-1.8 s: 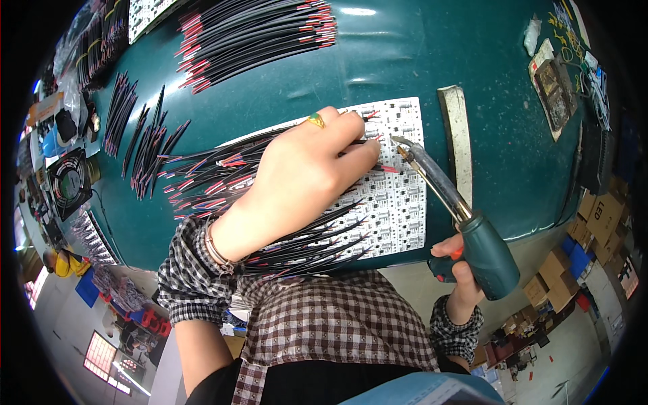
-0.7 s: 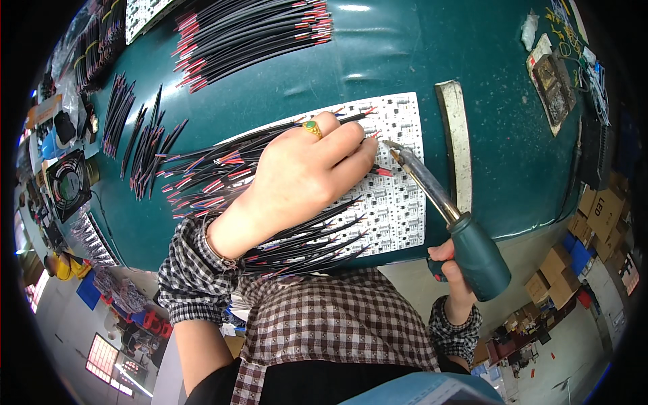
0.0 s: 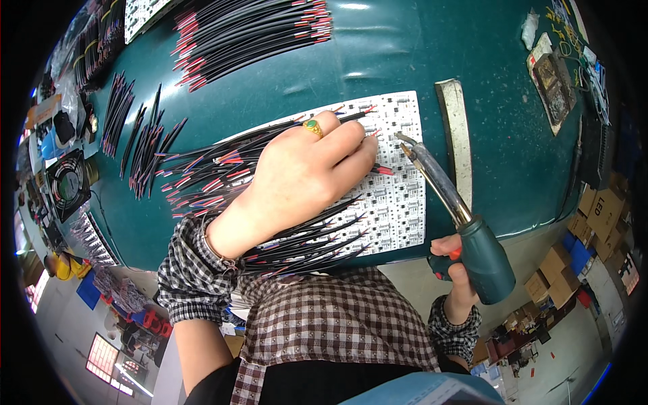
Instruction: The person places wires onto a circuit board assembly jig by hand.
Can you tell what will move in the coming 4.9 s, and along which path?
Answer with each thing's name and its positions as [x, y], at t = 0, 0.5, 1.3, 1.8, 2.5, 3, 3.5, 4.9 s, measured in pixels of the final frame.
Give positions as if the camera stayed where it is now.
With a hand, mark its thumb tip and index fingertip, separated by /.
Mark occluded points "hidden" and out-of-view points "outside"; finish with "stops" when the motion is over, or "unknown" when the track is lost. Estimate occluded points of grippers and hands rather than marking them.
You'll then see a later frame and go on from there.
green soldering gun: [477, 244] [484, 241] [490, 241] [494, 239] [494, 242] [479, 235] [477, 234] [479, 248]
small bunch of black wires with red tips: [306, 166] [299, 170] [292, 179] [307, 178] [294, 187] [289, 174] [290, 174] [302, 195]
left hand: [342, 165]/[369, 141] [350, 166]/[379, 132] [339, 164]/[379, 128] [358, 169]/[374, 134] [330, 188]/[366, 156] [341, 162]/[368, 133] [343, 166]/[375, 131] [360, 178]/[368, 160]
right hand: [438, 269]/[453, 232] [460, 264]/[457, 226] [467, 268]/[465, 217] [471, 263]/[470, 214] [472, 268]/[471, 216] [453, 259]/[450, 216] [451, 258]/[445, 222] [456, 273]/[451, 230]

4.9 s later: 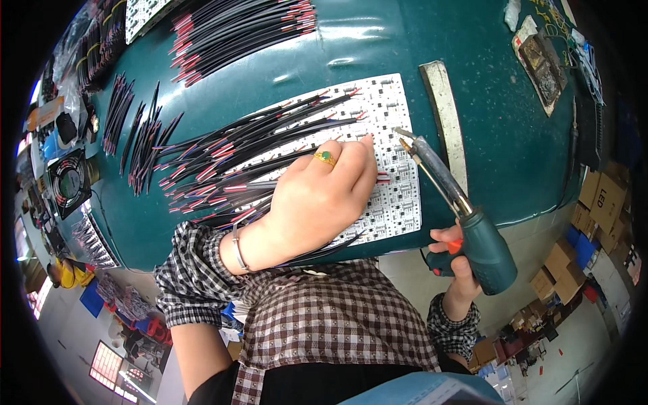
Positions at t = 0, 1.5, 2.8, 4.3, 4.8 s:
green soldering gun: [480, 235] [464, 232] [468, 236] [472, 240] [466, 242]
small bunch of black wires with red tips: [294, 185] [294, 179] [291, 166] stops
left hand: [352, 166]/[358, 147] [351, 175]/[354, 165] [345, 167]/[356, 147] [337, 167]/[364, 149] [342, 174]/[368, 147]
right hand: [457, 261]/[449, 219] [421, 259]/[444, 220] [427, 263]/[447, 223] [438, 267]/[446, 227] [425, 266]/[442, 231]

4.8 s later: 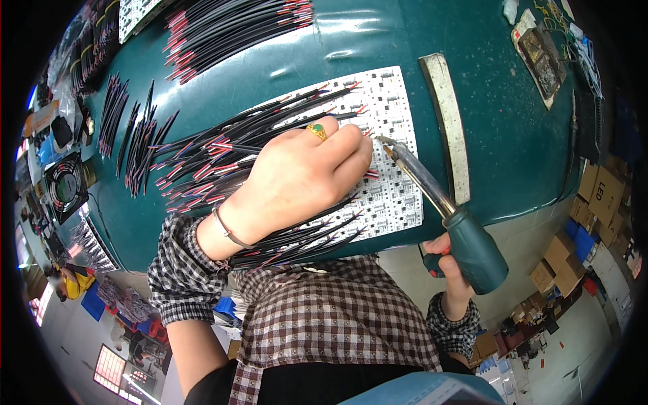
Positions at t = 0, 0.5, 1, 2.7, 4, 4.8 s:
green soldering gun: [467, 235] [468, 240] [493, 235] [472, 239] [468, 240] [466, 240]
small bunch of black wires with red tips: [289, 157] [288, 156] [301, 192] [289, 181] [301, 177] [302, 178]
left hand: [340, 168]/[367, 140] [343, 168]/[368, 140] [345, 186]/[377, 144] [347, 174]/[361, 149] [352, 176]/[364, 153] [355, 178]/[365, 154]
right hand: [426, 260]/[443, 224] [426, 264]/[442, 227] [470, 262]/[465, 213] [448, 265]/[449, 214] [429, 265]/[445, 226] [428, 265]/[441, 230]

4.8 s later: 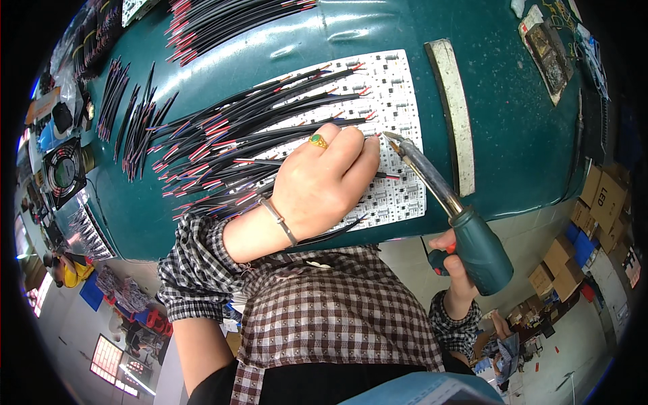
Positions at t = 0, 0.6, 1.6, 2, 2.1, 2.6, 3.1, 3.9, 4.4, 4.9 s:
green soldering gun: [473, 236] [470, 234] [473, 238] [477, 243] [478, 244] [472, 243] [472, 243] [470, 246] [484, 247] [495, 239]
small bunch of black wires with red tips: [304, 165] [304, 166] [306, 162] [305, 162] [306, 162] [306, 169] [305, 170] [305, 171] [307, 181] [275, 203]
left hand: [359, 166]/[370, 141] [359, 167]/[371, 143] [357, 167]/[369, 148] [357, 167]/[371, 147] [356, 166]/[371, 146] [345, 166]/[379, 147] [351, 167]/[372, 145] [347, 171]/[375, 147] [344, 175]/[378, 148] [295, 211]/[333, 182]
right hand: [433, 260]/[447, 225] [431, 259]/[445, 226] [432, 263]/[449, 226] [434, 266]/[448, 232] [437, 268]/[451, 229] [434, 268]/[449, 233] [433, 267]/[445, 238] [432, 268]/[444, 239] [460, 268]/[458, 223] [471, 269]/[471, 216]

